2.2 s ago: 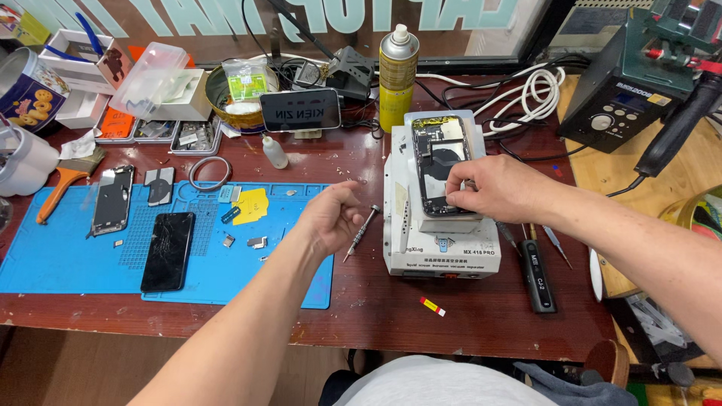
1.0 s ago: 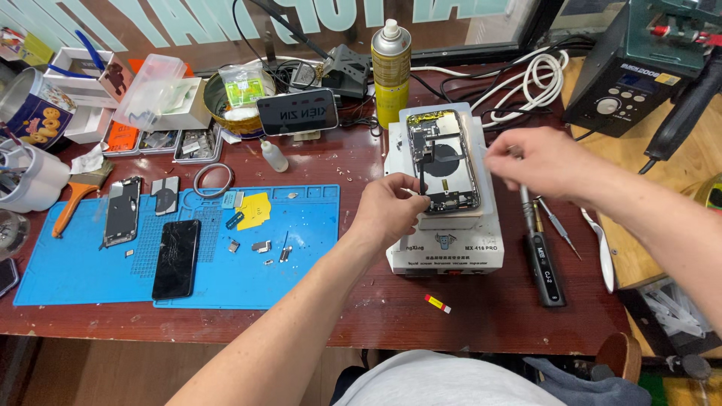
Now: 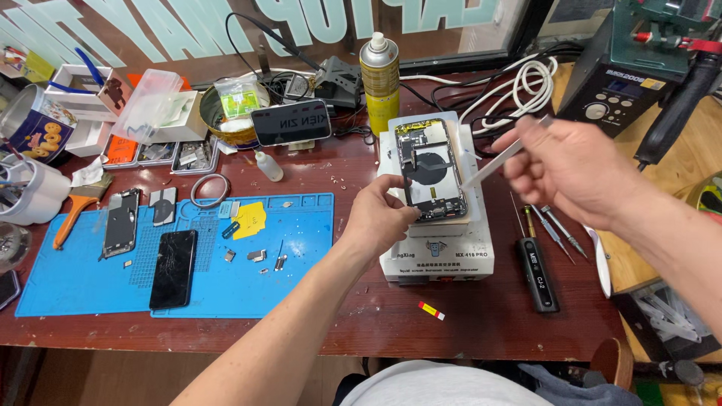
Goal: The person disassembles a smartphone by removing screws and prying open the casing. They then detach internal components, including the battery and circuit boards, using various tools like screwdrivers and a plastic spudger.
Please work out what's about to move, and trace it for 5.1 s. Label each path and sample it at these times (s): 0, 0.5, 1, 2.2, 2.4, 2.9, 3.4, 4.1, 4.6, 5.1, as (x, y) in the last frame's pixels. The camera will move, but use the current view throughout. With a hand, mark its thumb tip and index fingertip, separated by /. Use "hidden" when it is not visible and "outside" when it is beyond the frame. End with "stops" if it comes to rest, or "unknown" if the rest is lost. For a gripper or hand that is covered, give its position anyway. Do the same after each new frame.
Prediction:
flat metal pry tool: (505, 155) (473, 184) (482, 161) (476, 198) (466, 214) (455, 218) (477, 199) (476, 201) (483, 220) (470, 219)
black charging port flex assembly: (438, 209) (438, 209) (438, 209) (438, 209) (438, 209) (438, 209) (425, 218) (432, 215) (429, 219) (421, 221)
left hand: (416, 216)/(410, 188) (418, 215)/(408, 185) (452, 194)/(450, 212) (419, 225)/(407, 188) (419, 225)/(407, 189) (419, 223)/(408, 188) (421, 225)/(412, 184) (422, 223)/(417, 191) stops
right hand: (531, 124)/(506, 148) (477, 181)/(463, 183) (493, 145)/(488, 158) (458, 213)/(445, 209) (456, 225)/(445, 215) (456, 225)/(448, 209) (458, 212)/(449, 207) (465, 213)/(456, 199) (461, 221)/(449, 217) (455, 219)/(445, 217)

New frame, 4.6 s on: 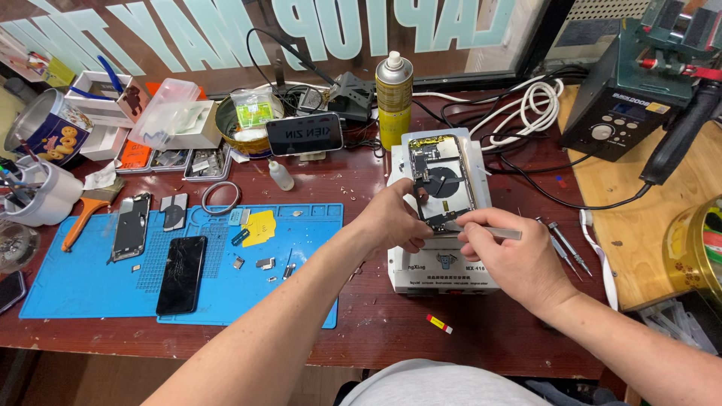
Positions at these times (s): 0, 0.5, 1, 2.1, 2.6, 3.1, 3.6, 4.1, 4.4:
flat metal pry tool: (491, 230) (478, 228) (488, 223) (487, 226) (475, 183) (465, 179) (457, 187) (452, 199) (451, 200)
left hand: (431, 232)/(426, 202) (433, 235)/(428, 200) (432, 233)/(426, 200) (433, 232)/(430, 208) (428, 225)/(425, 220) (431, 240)/(422, 223) (435, 238)/(426, 223) stops
right hand: (470, 230)/(458, 226) (463, 228)/(453, 227) (469, 218)/(454, 222) (470, 222)/(455, 222) (491, 176)/(481, 179) (462, 170)/(463, 170) (451, 185)/(453, 184) stops

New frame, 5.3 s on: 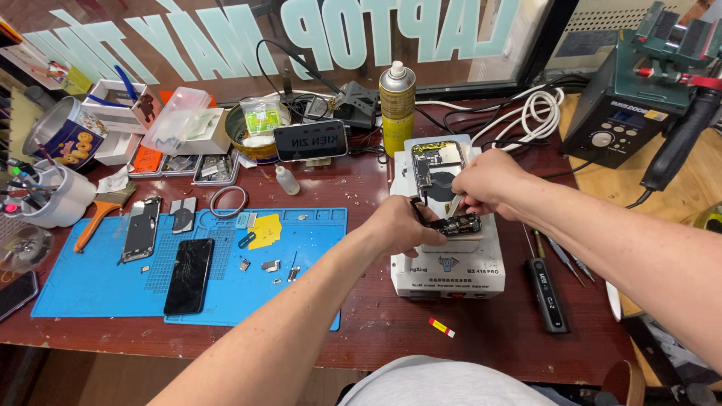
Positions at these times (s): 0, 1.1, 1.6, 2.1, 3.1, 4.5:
flat metal pry tool: (456, 203) (491, 183) (511, 155) (541, 152) (567, 142) (573, 154)
black charging port flex assembly: (455, 224) (412, 189) (445, 167) (450, 161) (470, 140) (480, 139)
left hand: (443, 241)/(433, 230) (428, 197)/(416, 197) (435, 155)/(445, 178) (440, 150)/(463, 170) (439, 138)/(467, 157) (462, 143)/(462, 134)
right hand: (453, 188)/(456, 189) (474, 187)/(468, 177) (472, 169)/(460, 150) (493, 160)/(496, 154) (513, 150)/(507, 135) (514, 154)/(512, 133)

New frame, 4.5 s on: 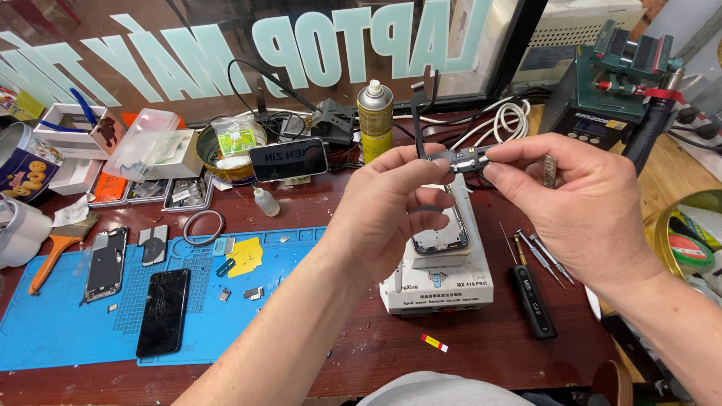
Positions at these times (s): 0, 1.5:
flat metal pry tool: (549, 171) (533, 165)
left hand: (444, 164)/(442, 153) (440, 176)/(450, 174)

